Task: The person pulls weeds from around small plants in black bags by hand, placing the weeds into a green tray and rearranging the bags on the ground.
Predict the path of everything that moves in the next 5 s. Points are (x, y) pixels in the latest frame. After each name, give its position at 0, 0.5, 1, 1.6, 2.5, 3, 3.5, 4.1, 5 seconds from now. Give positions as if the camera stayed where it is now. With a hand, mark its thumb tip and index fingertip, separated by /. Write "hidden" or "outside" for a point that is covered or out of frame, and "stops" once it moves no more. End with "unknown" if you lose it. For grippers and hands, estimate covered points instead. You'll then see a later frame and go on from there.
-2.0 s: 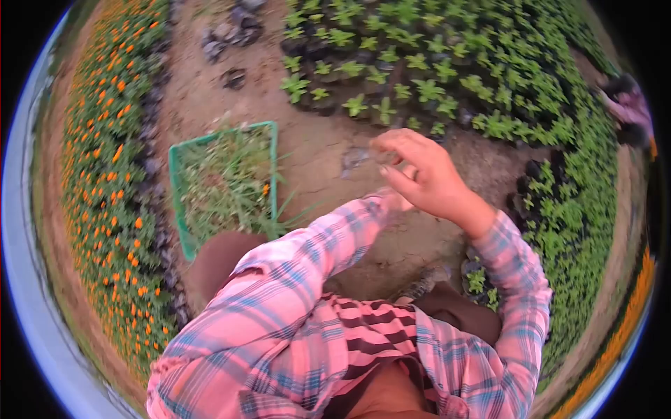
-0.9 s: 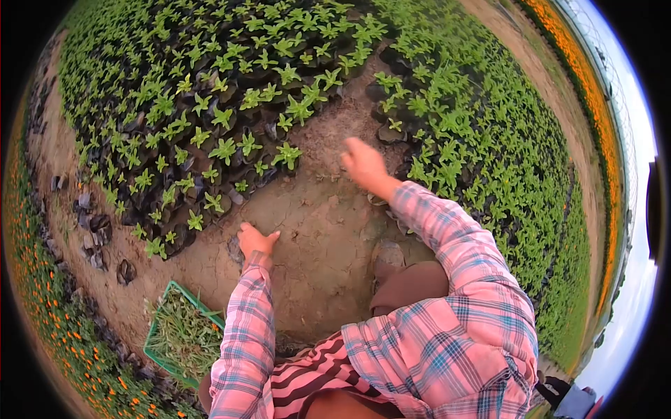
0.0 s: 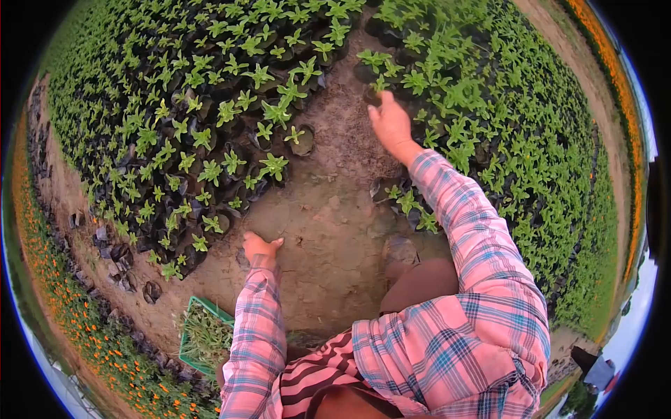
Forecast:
seedling in black bag: (374, 92) (328, 122) (327, 117) stops
leafy seedlings in black bags: (368, 67) (368, 67) (370, 65) (344, 82) stops
right hand: (370, 109)/(376, 100) (335, 127)/(334, 120) (376, 81)/(379, 74) (378, 66)/(372, 59) (385, 47)/(382, 45) (404, 26)/(410, 26) (413, 16)/(412, 16) (393, 19)/(393, 17) (403, 13)/(402, 10)

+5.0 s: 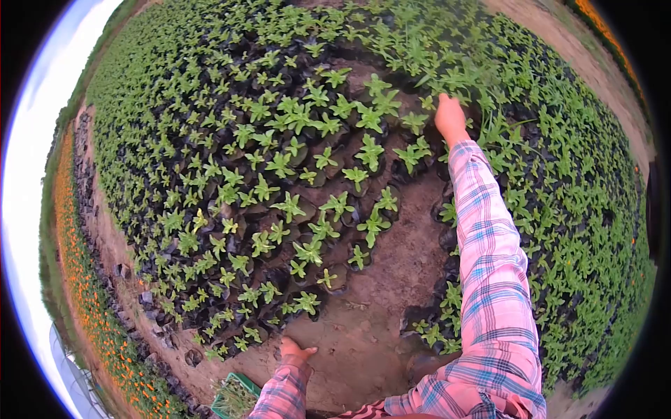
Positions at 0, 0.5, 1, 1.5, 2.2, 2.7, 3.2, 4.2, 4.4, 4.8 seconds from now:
seedling in black bag: (445, 92) (443, 91) (327, 275) (274, 388) (243, 363) stops
crumpled empty plastic bag: hidden hidden hidden (282, 358) (282, 358) (283, 366) (186, 375) hidden hidden hidden
seedling in black bag: hidden hidden hidden hidden hidden hidden (413, 345) (268, 351) (273, 357) (274, 358)
left hand: (315, 349)/(285, 339) (316, 349)/(285, 338) (316, 351)/(287, 338) (295, 392)/(290, 384) (286, 383)/(281, 375) (287, 373)/(282, 369) (193, 381)/(195, 378) (315, 384)/(312, 378) (305, 379)/(302, 374) (304, 377)/(296, 371)
right hand: (443, 106)/(442, 101) (450, 112)/(451, 113) (355, 281)/(355, 279) (281, 388)/(279, 386) (285, 378)/(280, 374) (323, 372)/(323, 370) (405, 350)/(409, 343) (275, 372)/(273, 371) (287, 365)/(285, 363) (358, 311)/(362, 303)

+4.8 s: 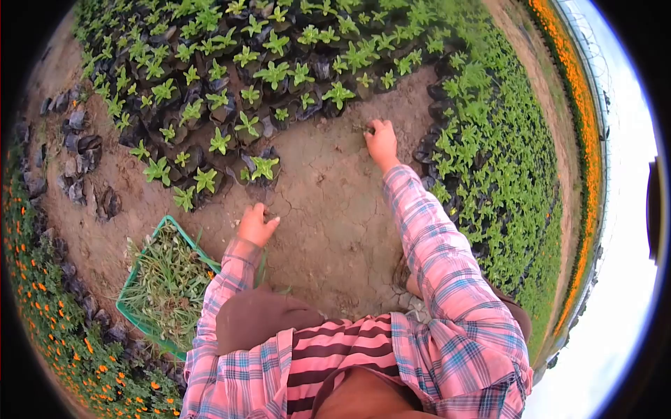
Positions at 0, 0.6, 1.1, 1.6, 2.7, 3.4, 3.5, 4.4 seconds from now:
seedling in black bag: hidden hidden (425, 159) (424, 157) (325, 140) stops
seedling in black bag: hidden hidden hidden hidden (442, 145) (341, 125) (341, 132) (341, 132)
seedling in black bag: hidden hidden hidden hidden hidden (362, 115) (376, 119) (374, 120)
pair of seedlings in black bags: hidden hidden hidden hidden hidden (457, 132) (457, 132) (408, 103)
left hand: (276, 220)/(265, 212) (275, 223)/(266, 211) (274, 222)/(265, 213) (275, 222)/(265, 213) (275, 232)/(264, 216) (318, 214)/(279, 191) stops
right hand: (368, 132)/(374, 123) (311, 163)/(311, 154) (420, 171)/(426, 162) (424, 165)/(430, 156) (446, 166)/(448, 154) (377, 138)/(372, 131) (390, 140)/(386, 132) (411, 117)/(410, 112)

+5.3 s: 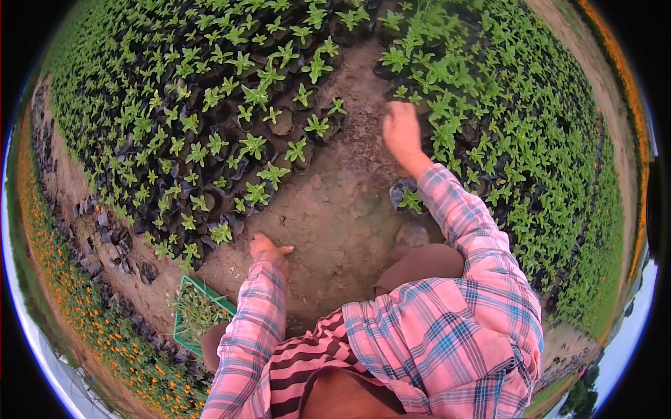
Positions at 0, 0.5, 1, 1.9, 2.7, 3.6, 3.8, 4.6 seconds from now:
small seedling in black bag: hidden (400, 93) (354, 69) stops
leafy seedling in black bag: hidden hidden hidden hidden (407, 50) (407, 50) (406, 51) (377, 100)
right hand: (388, 117)/(387, 105) (403, 102)/(404, 94) (365, 90)/(356, 84) (373, 158)/(373, 154) (421, 64)/(419, 61) (344, 108)/(334, 96) (403, 74)/(409, 58) (393, 116)/(390, 110)

